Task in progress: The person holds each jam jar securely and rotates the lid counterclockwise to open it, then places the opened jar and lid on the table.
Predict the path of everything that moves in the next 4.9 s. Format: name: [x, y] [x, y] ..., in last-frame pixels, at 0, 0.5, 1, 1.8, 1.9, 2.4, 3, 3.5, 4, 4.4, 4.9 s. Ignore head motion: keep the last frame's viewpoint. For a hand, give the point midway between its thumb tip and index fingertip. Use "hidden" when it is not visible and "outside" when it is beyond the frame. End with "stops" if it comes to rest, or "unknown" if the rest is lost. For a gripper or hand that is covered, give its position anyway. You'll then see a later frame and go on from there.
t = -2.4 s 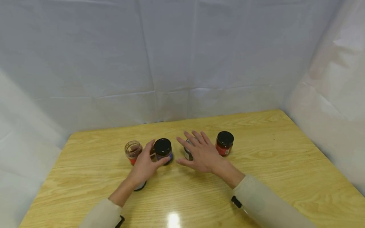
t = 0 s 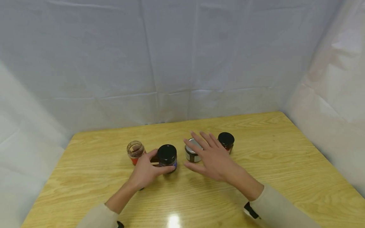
jam jar with blue label: [168, 162] [167, 170] [168, 176] [169, 176] [169, 177] [170, 178] [171, 180] [171, 182] stops
black jar lid with white inside: [167, 153] [166, 161] [169, 168] [175, 169] [177, 170] [180, 172] [182, 174] [184, 176] stops
left hand: [167, 157] [167, 165] [168, 170] [171, 172] [171, 173] [173, 175] [173, 177] [173, 180] stops

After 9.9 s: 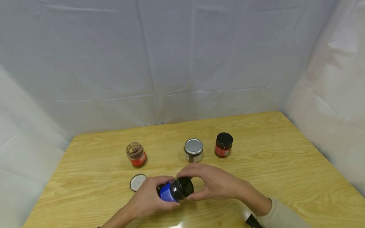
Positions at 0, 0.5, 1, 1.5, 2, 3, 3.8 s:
jam jar with blue label: [172, 191] [172, 191] [170, 189] [170, 190] [171, 191] [171, 191] [167, 178]
black jar lid with white inside: [185, 186] [185, 188] [183, 182] [183, 184] [184, 186] [185, 182] [189, 175]
left hand: [175, 190] [175, 190] [174, 188] [174, 190] [174, 190] [173, 189] [167, 177]
right hand: [176, 187] [177, 189] [176, 178] [174, 183] [175, 185] [178, 182] [181, 173]

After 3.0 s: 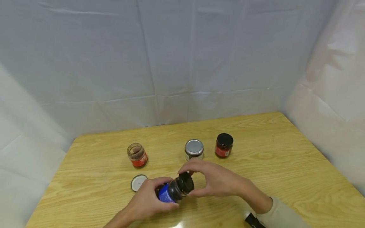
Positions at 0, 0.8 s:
jam jar with blue label: [172, 191] [167, 179]
black jar lid with white inside: [186, 182] [189, 175]
left hand: [174, 190] [168, 177]
right hand: [179, 182] [181, 174]

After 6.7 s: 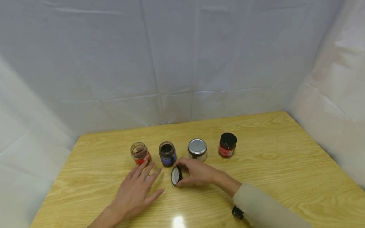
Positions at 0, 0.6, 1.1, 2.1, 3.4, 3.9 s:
black jar lid with white inside: [176, 176] [174, 178] [174, 178] [170, 180] stops
left hand: [159, 177] [157, 178] [158, 179] [158, 180] [163, 176] [172, 168]
right hand: [171, 174] [170, 177] [171, 176] [170, 176] [182, 165] [194, 155]

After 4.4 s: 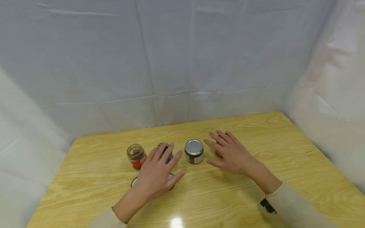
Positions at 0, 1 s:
left hand: [179, 160] [192, 146]

